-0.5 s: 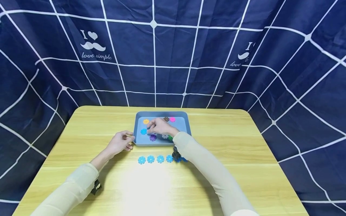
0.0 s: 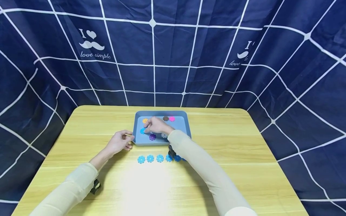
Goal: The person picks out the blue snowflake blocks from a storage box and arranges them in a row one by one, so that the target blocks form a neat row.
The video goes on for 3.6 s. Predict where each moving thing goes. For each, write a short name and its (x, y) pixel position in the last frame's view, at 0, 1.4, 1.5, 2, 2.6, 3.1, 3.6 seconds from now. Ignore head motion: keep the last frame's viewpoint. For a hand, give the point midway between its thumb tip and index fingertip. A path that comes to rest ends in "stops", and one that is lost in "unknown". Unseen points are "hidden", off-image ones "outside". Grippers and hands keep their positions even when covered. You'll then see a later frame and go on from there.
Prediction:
blue snowflake block: (143, 131) (149, 131) (150, 131) (159, 129) (178, 131) (190, 142) (197, 151)
right hand: (148, 131) (154, 131) (156, 130) (165, 129) (185, 132) (198, 143) (205, 152)

